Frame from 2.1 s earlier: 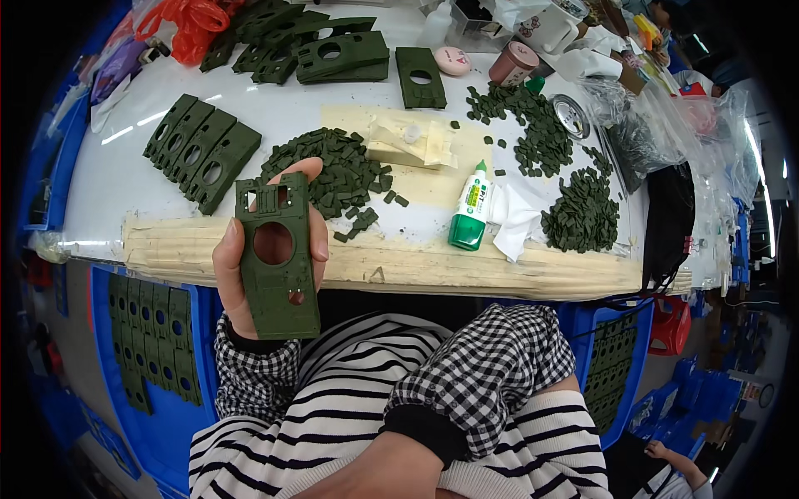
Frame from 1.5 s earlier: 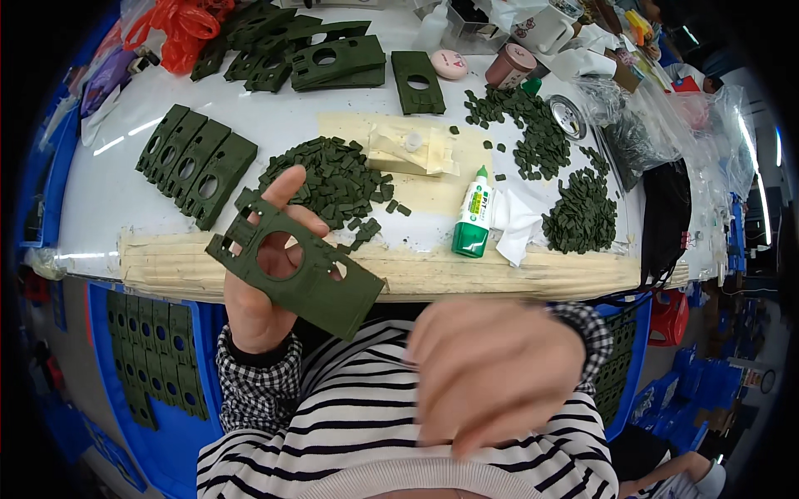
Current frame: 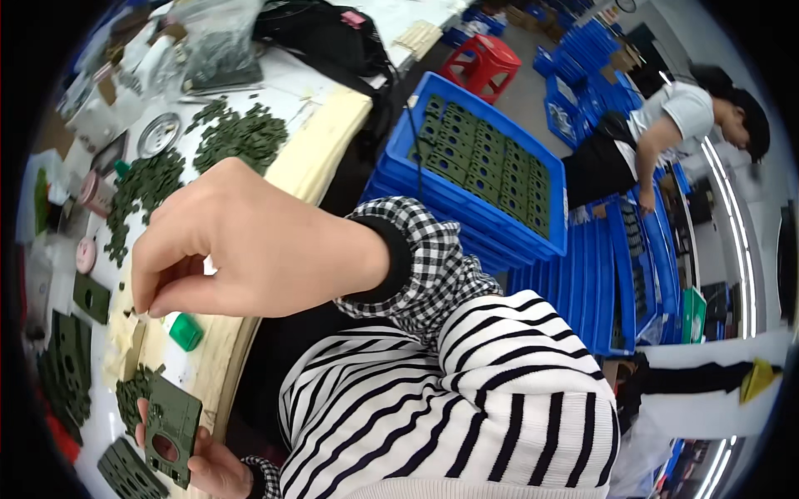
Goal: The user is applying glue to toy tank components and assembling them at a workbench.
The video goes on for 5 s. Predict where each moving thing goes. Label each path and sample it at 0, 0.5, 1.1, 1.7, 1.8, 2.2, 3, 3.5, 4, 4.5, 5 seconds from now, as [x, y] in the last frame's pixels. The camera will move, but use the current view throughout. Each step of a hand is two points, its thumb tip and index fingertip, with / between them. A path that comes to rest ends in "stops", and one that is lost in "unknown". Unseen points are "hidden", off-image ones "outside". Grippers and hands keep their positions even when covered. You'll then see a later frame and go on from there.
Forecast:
green toy tank hull: [171, 430] [169, 418] [176, 428] [180, 434] [180, 435] [181, 438] [186, 441] [188, 443] [189, 442] [192, 444] [166, 491]
small green round hatch cover: hidden hidden [181, 375] [163, 383] [164, 380] [167, 380] [173, 410] [174, 411] [176, 410] [180, 414] [150, 475]
left hand: [183, 459]/[136, 418] [185, 451]/[134, 408] [209, 448]/[150, 420] [219, 439]/[156, 428] [218, 441]/[154, 427] [219, 440]/[158, 432] [223, 442]/[164, 435] [227, 443]/[167, 439] [229, 443]/[169, 437] [232, 447]/[172, 438] outside/[148, 490]
right hand: [169, 311]/[154, 302] [192, 267]/[184, 260] [186, 372]/[172, 363] [167, 385]/[161, 376] [166, 378]/[157, 369] [170, 381]/[163, 371] [178, 410]/[175, 401] [180, 409]/[177, 401] [182, 407]/[180, 401] [184, 410]/[184, 402] [172, 399]/[165, 392]

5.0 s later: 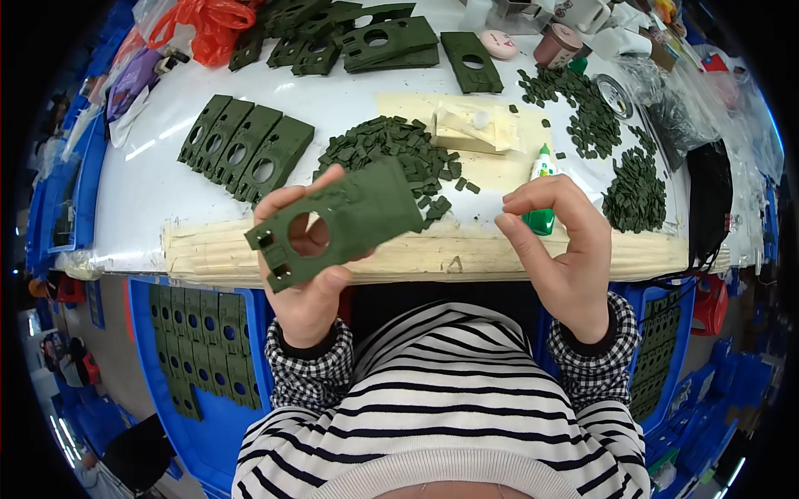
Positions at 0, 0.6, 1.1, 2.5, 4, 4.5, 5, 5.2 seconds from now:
green toy tank hull: [337, 222] [325, 216] [378, 237] [454, 246] [463, 274] [471, 292] [467, 296] [444, 289]
small green round hatch cover: [353, 193] [341, 183] [413, 219] hidden hidden hidden hidden [458, 321]
small green rectangular hatch cover: hidden [426, 221] [516, 179] [436, 239] [439, 236] [461, 251] [454, 257] [436, 240]
left hand: [350, 272]/[296, 184] [343, 248]/[291, 180] [378, 272]/[352, 169] [464, 274]/[433, 175] [452, 284]/[448, 191] [460, 299]/[463, 208] [453, 304]/[466, 219] [407, 280]/[454, 214]
right hand: [506, 222]/[517, 214] [446, 218]/[447, 209] [519, 185]/[521, 175] [454, 246]/[456, 236] [509, 233]/[519, 219] [487, 254]/[484, 200] [509, 249]/[516, 189] [616, 173]/[620, 166]

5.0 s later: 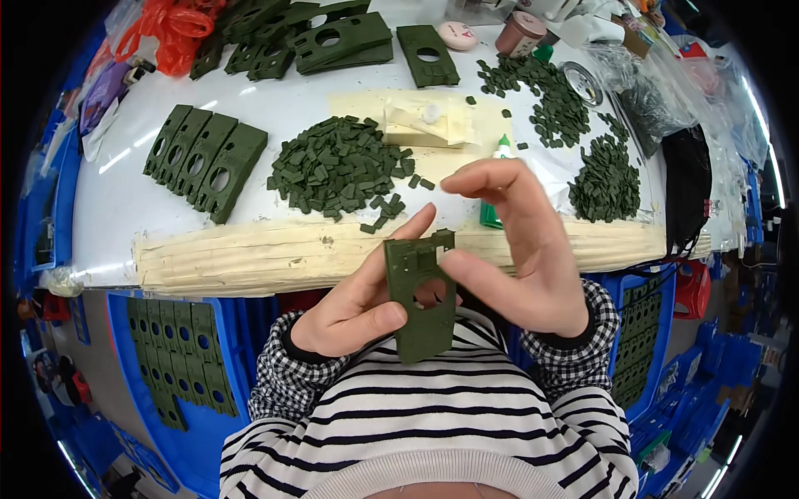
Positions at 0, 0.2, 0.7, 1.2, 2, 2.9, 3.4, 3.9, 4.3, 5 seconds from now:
green toy tank hull: [422, 296] [397, 290] [391, 279] [402, 288] [360, 226] [350, 214] [355, 216] [360, 218] stops
small green round hatch cover: hidden [413, 322] [404, 313] [398, 326] [331, 255] [314, 222] [322, 226] [330, 229] stops
small green rectangular hatch cover: [407, 257] [387, 240] [382, 224] [431, 243] [421, 197] [413, 207] [417, 213] [422, 220] stops
small green hatch piece: hidden hidden [580, 147] [489, 310] [459, 272] [472, 220] [434, 248] [424, 247] stops
left hand: [404, 306]/[421, 216] [353, 284]/[408, 212] [335, 259]/[400, 202] [356, 232]/[420, 229] [367, 275]/[359, 173] [344, 234]/[345, 160] unknown
right hand: [462, 247]/[467, 183] [582, 161]/[587, 154] [584, 146]/[592, 150] [504, 300]/[507, 288] [466, 275]/[471, 257] [478, 228]/[474, 214] [454, 252]/[458, 242] [443, 254]/[448, 244] [443, 254]/[450, 243] [446, 255]/[456, 244]

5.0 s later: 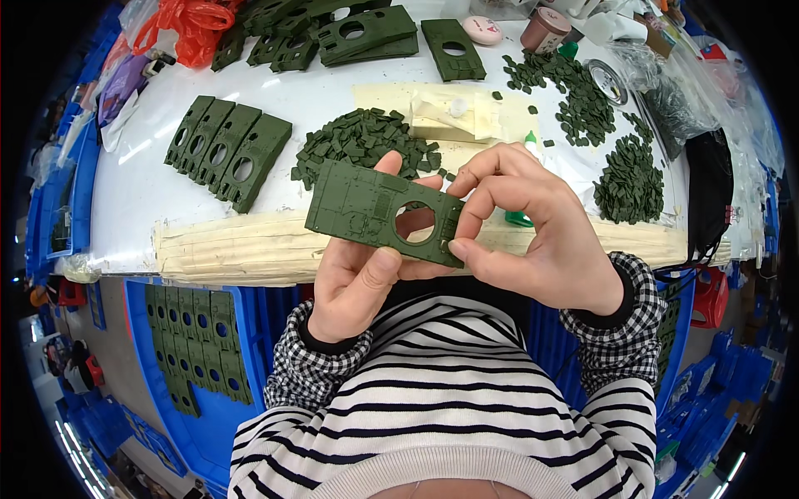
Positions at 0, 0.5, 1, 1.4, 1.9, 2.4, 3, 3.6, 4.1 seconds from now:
green toy tank hull: [387, 212] [390, 215] [390, 213] [389, 212] [379, 204] [411, 176] [180, 243] [155, 212] [156, 214]
small green round hatch cover: [358, 225] [361, 226] [361, 224] [358, 224] [347, 220] [371, 171] hidden hidden hidden
small green rectangular hatch cover: [449, 213] [454, 219] [454, 217] [455, 215] [445, 201] [467, 205] hidden hidden hidden
left hand: [393, 239]/[389, 161] [395, 243]/[394, 161] [398, 243]/[391, 160] [393, 238]/[387, 161] [386, 236]/[373, 151] [373, 184]/[414, 130] [155, 248]/[180, 225] [142, 210]/[145, 210] [140, 205]/[138, 202]
right hand: [470, 251]/[481, 240] [472, 255]/[483, 244] [479, 253]/[485, 242] [478, 251]/[480, 236] [473, 262]/[450, 241] [506, 256]/[502, 232] [533, 239]/[530, 222] [545, 224]/[541, 213] [552, 226]/[547, 213]

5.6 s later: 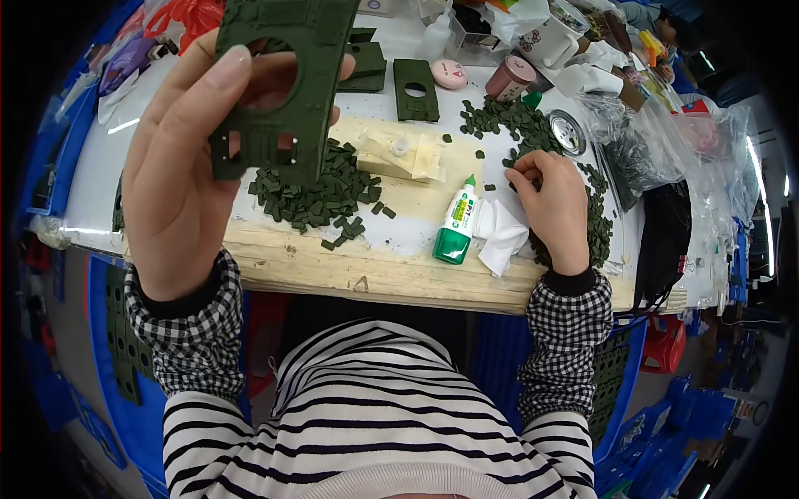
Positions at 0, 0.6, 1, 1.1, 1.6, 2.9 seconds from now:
green toy tank hull: [281, 77] [365, 224] [399, 246] [403, 253] [405, 270] [406, 274]
small green round hatch cover: [512, 175] [529, 171] [451, 232] [442, 233] [423, 247] [416, 250]
left hand: [216, 59]/[290, 29] [345, 229]/[363, 204] [380, 262]/[390, 231] [386, 270]/[396, 240] [392, 283]/[404, 253] [394, 287]/[402, 258]
right hand: [520, 176]/[526, 175] [537, 187]/[536, 167] [459, 239]/[460, 223] [450, 245]/[453, 229] [434, 254]/[439, 242] [431, 255]/[440, 246]

